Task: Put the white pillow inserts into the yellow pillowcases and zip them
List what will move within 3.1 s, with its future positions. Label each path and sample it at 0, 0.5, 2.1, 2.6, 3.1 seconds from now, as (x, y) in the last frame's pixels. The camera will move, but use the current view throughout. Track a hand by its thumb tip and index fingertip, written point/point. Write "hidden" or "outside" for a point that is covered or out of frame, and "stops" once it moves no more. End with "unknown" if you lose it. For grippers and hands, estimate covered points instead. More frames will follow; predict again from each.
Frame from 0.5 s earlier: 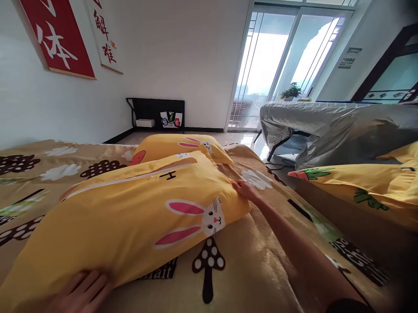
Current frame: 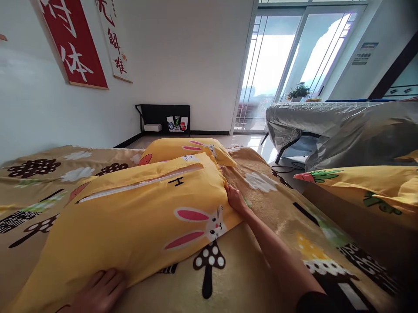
yellow rabbit-print pillow with zipper: (131, 222) (137, 221) (139, 180) (161, 206) (167, 205)
right hand: (224, 188)/(223, 193) (231, 154)/(221, 159) unknown

